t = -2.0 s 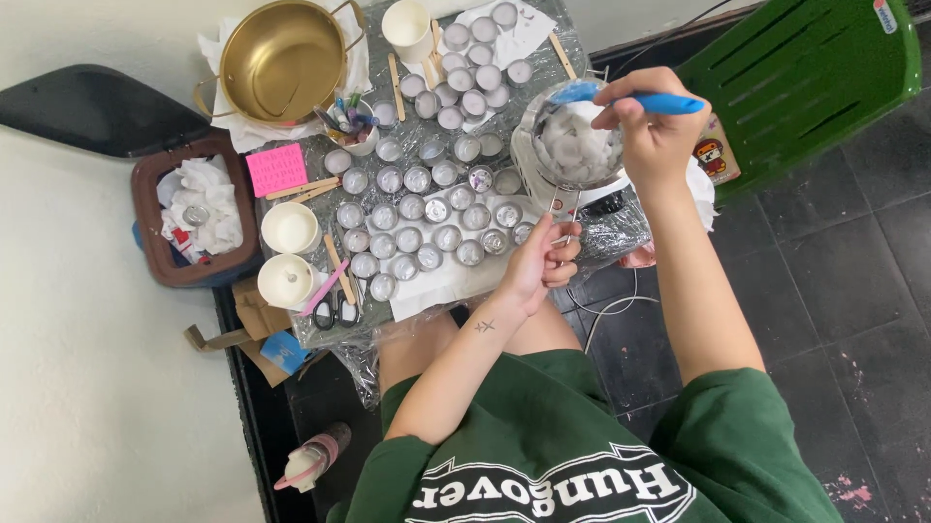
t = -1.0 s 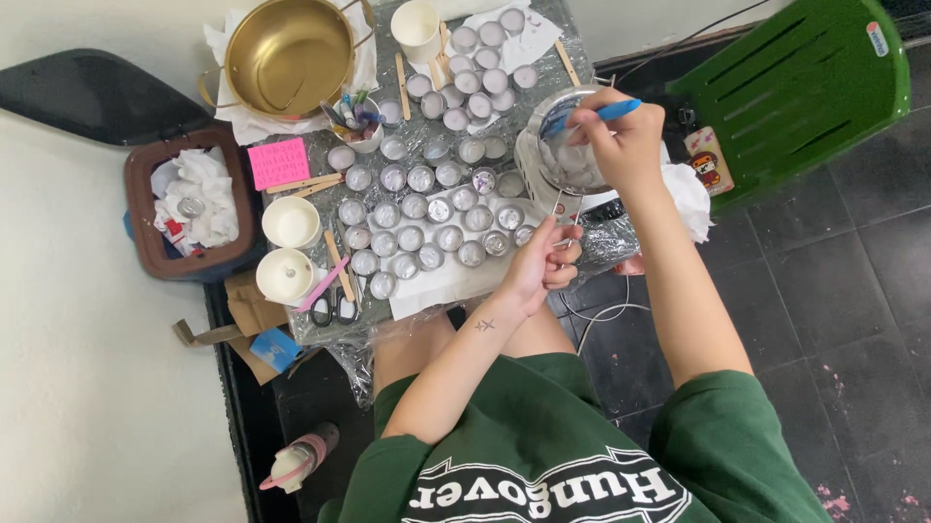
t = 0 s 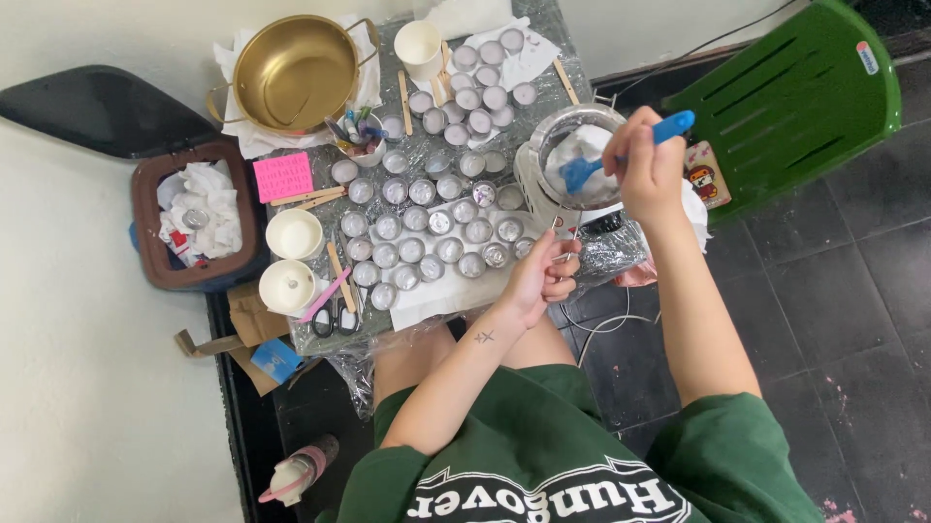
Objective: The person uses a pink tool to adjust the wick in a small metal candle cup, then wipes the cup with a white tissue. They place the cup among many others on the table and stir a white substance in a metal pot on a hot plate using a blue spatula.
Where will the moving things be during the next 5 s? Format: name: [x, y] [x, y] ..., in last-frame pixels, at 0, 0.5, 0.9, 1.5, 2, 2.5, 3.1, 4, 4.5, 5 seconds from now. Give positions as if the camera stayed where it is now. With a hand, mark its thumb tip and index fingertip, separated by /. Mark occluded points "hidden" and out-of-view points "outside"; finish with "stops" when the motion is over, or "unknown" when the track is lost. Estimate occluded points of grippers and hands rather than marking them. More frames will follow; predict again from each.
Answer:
blue spatula: [626, 150] [683, 154] [620, 167] [622, 149] [645, 150] [676, 154] [685, 185] [668, 174] [639, 180] [683, 189]
small steel melting pot with wire handle: [583, 157] [589, 157] [586, 155] [575, 153] [586, 155] [588, 157] [623, 174] [566, 186] [563, 180] [562, 171]
left hand: [549, 230]/[576, 252] [550, 230]/[577, 251] [550, 228]/[578, 251] [546, 227]/[573, 246] [547, 227]/[573, 249] [548, 228]/[576, 249] [605, 259]/[588, 232] [552, 270]/[543, 272] [556, 261]/[552, 261] [551, 251]/[543, 250]
right hand: [642, 123]/[625, 149] [729, 134]/[696, 150] [629, 156]/[622, 165] [641, 122]/[628, 135] [653, 127]/[644, 143] [706, 129]/[682, 140] [721, 171]/[721, 167] [737, 180]/[724, 163] [717, 183]/[708, 183] [763, 198]/[761, 200]

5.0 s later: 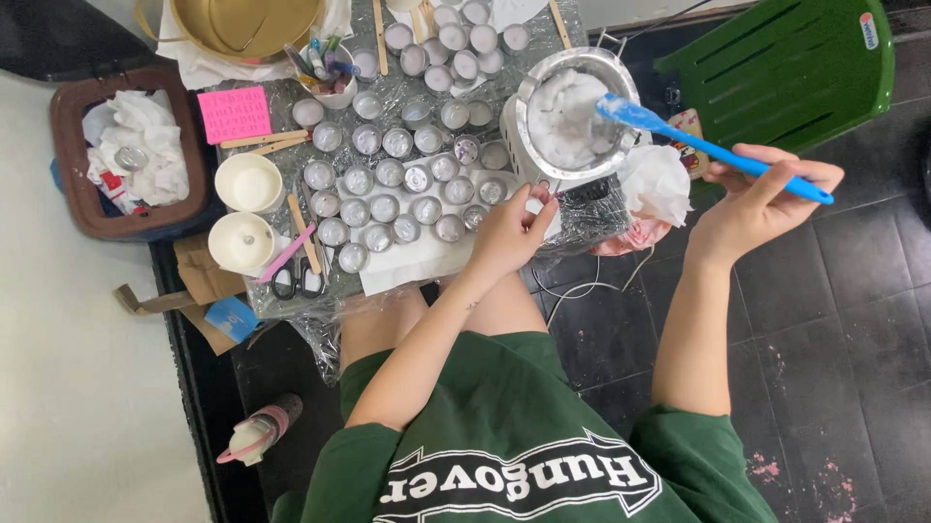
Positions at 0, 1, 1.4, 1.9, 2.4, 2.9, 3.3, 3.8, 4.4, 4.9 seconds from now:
blue spatula: [706, 147] [643, 127] [628, 120] [620, 113] [703, 70] [647, 51] [575, 74] [601, 124] [675, 72] [728, 92]
small steel melting pot with wire handle: [576, 116] [579, 106] [575, 101] [572, 99] [572, 99] [575, 100] [565, 103] [567, 94] [579, 101] [579, 105]
left hand: [555, 205]/[546, 203] [552, 199]/[538, 199] [551, 196]/[537, 198] [549, 194]/[538, 198] [549, 193]/[538, 200] [545, 196]/[533, 199] [548, 197]/[535, 200] [550, 185]/[538, 195] [555, 195]/[539, 204] [557, 195]/[540, 206]
right hand: [792, 162]/[785, 165] [681, 107]/[676, 120] [671, 84]/[659, 109] [656, 65]/[654, 96] [800, 35]/[767, 55] [708, 15]/[688, 26] [592, 25]/[587, 44] [637, 92]/[622, 129] [816, 38]/[732, 73] [895, 78]/[796, 106]

